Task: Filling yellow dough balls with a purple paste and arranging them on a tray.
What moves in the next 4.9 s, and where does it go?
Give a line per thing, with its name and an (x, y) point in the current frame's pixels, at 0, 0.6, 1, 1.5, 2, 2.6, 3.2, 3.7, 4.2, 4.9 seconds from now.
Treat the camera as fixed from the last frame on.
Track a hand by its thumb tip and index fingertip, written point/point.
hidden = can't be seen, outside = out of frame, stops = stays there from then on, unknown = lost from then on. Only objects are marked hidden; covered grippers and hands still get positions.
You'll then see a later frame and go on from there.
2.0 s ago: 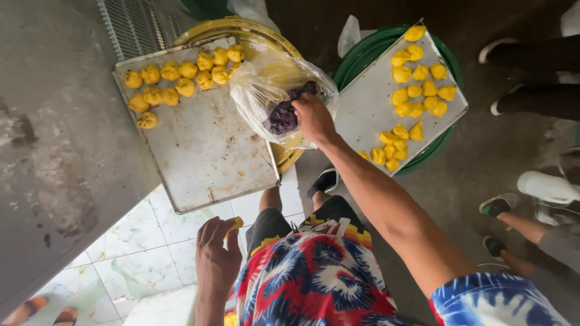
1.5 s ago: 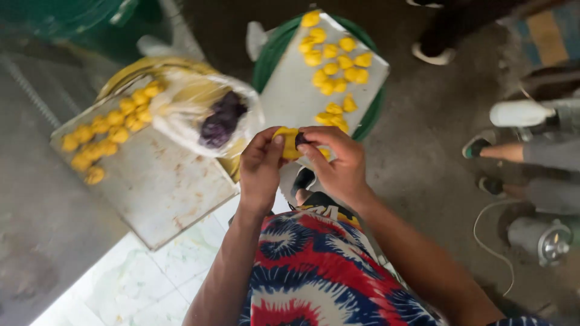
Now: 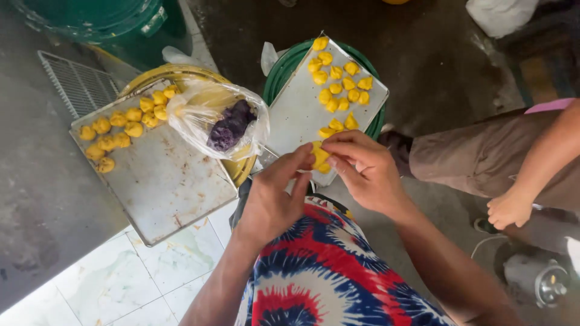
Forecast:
yellow dough ball: (318, 154) (243, 157) (190, 168) (100, 159) (121, 158) stops
yellow dough ball: (304, 159) (304, 159) (304, 159) (304, 159) (304, 159) (321, 165) (295, 165) (177, 209) (179, 215) (259, 148)
left hand: (310, 173)/(311, 140) (237, 167)/(238, 147) (184, 173)/(179, 160) (96, 157)/(94, 153) (227, 150)/(222, 137) (314, 168)/(307, 161) (290, 163)/(287, 161) (177, 214)/(174, 211) (172, 217)/(173, 213) (254, 150)/(253, 140)
right hand: (328, 160)/(321, 145) (235, 163)/(227, 156) (198, 171)/(192, 154) (287, 159)/(288, 154) (345, 179)/(346, 176) (323, 167)/(325, 163) (301, 162)/(298, 154) (234, 110)/(242, 110) (235, 113)/(237, 112) (295, 124)/(289, 115)

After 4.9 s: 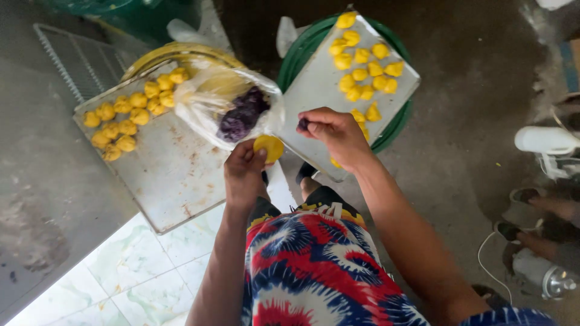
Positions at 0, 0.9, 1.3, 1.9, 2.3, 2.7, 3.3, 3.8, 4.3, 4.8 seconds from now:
yellow dough ball: (267, 149) (290, 183) (213, 251) (214, 155) (294, 143) (386, 154) (436, 175) (424, 182) (275, 193) (188, 184)
left hand: (261, 153)/(261, 141) (292, 189)/(287, 177) (205, 257)/(198, 235) (199, 164)/(194, 145) (297, 165)/(291, 137) (412, 169)/(406, 143) (467, 194)/(466, 174) (452, 216)/(446, 193) (279, 212)/(262, 193) (166, 186)/(163, 179)
right hand: (309, 126)/(302, 115) (310, 143)/(304, 121) (227, 107)/(221, 107) (239, 121)/(228, 115) (300, 160)/(292, 148) (481, 161)/(453, 116) (476, 192)/(470, 171) (452, 199)/(456, 185) (281, 213)/(267, 196) (178, 193)/(174, 180)

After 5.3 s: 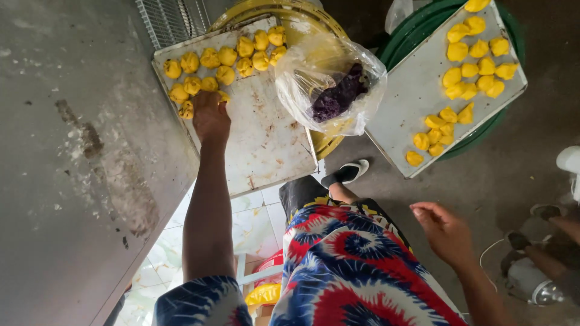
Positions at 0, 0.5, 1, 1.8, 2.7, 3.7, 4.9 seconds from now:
yellow dough ball: (221, 97) (236, 106) (232, 98) stops
yellow dough ball: (414, 158) (414, 158) (427, 167) (482, 186) (315, 238) (470, 147) outside
left hand: (224, 105)/(220, 101) (245, 115)/(239, 96) (372, 203)/(365, 191) (544, 208)/(533, 201) (327, 248)/(323, 238) (495, 164)/(490, 143) outside
right hand: (419, 213)/(415, 207) (449, 235)/(446, 228) (443, 169)/(449, 166) (536, 198)/(528, 182) (362, 70)/(365, 72) (532, 160)/(542, 141) outside

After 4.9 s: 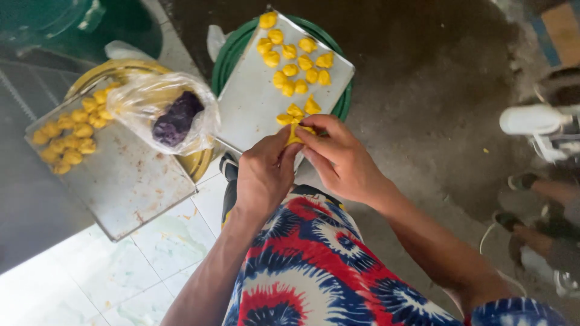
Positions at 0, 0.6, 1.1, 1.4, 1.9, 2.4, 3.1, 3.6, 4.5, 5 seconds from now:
yellow dough ball: (298, 134) (208, 165) (121, 176) (131, 181) (144, 186) (120, 162) (111, 141) stops
yellow dough ball: (312, 106) (312, 106) (312, 106) (312, 106) (312, 106) (312, 106) (312, 106) (305, 115) (146, 207) (109, 266)
left hand: (300, 146)/(292, 128) (190, 174)/(191, 155) (97, 197)/(89, 167) (110, 194)/(105, 176) (120, 193)/(113, 174) (101, 162)/(108, 158) (152, 172)/(147, 157) (242, 179)/(238, 169) (135, 212)/(131, 205) (100, 270)/(97, 259)
right hand: (305, 148)/(293, 131) (190, 179)/(168, 168) (100, 181)/(83, 171) (75, 202)/(63, 179) (125, 191)/(128, 171) (102, 188)/(113, 165) (299, 151)/(302, 145) (306, 121)/(310, 114) (187, 127)/(191, 118) (185, 101)/(189, 97)

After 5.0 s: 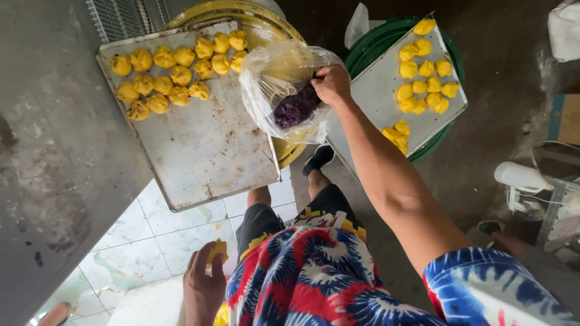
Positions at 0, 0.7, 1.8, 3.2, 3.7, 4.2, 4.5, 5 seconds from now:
yellow dough ball: (217, 252) (256, 204) (504, 188) (247, 216) (360, 183) (526, 237) (539, 241) (511, 231)
left hand: (219, 258)/(215, 245) (258, 212)/(254, 199) (524, 193)/(517, 165) (239, 217)/(236, 201) (374, 203)/(369, 185) (558, 272)/(570, 254) outside (558, 269)/(552, 269)
right hand: (315, 83)/(317, 79) (333, 91)/(333, 80) (548, 223)/(574, 203) (299, 116)/(307, 104) (375, 221)/(381, 187) (575, 269)/(578, 255) outside (550, 276)/(568, 247)

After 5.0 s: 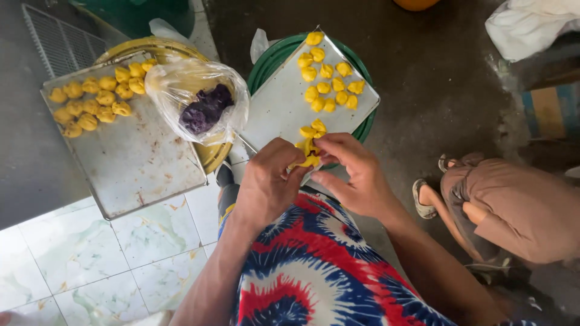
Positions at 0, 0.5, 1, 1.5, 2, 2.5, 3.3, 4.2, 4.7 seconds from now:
yellow dough ball: (310, 154) (236, 160) (183, 157) (130, 106) (132, 98) (132, 98) (132, 98) (132, 98) hidden
yellow dough ball: (318, 126) (318, 126) (318, 126) (318, 126) (318, 126) (318, 126) (318, 126) (323, 133) (329, 141)
clear plastic bag of purple paste: (198, 102) (198, 102) (198, 102) (198, 102) (200, 97) (220, 102) (199, 104) (213, 107) (213, 107)
left hand: (311, 162)/(301, 161) (176, 167)/(164, 131) (123, 150)/(135, 134) (86, 131)/(79, 130) (143, 139)/(133, 130) (186, 115)/(188, 114) (142, 92)/(142, 88) (259, 188)/(262, 172) (342, 137)/(344, 129)
right hand: (313, 173)/(313, 139) (198, 162)/(195, 155) (126, 150)/(115, 144) (73, 91)/(64, 89) (140, 68)/(137, 61) (222, 89)/(230, 83) (203, 96)/(204, 90) (325, 127)/(325, 120) (357, 143)/(352, 130)

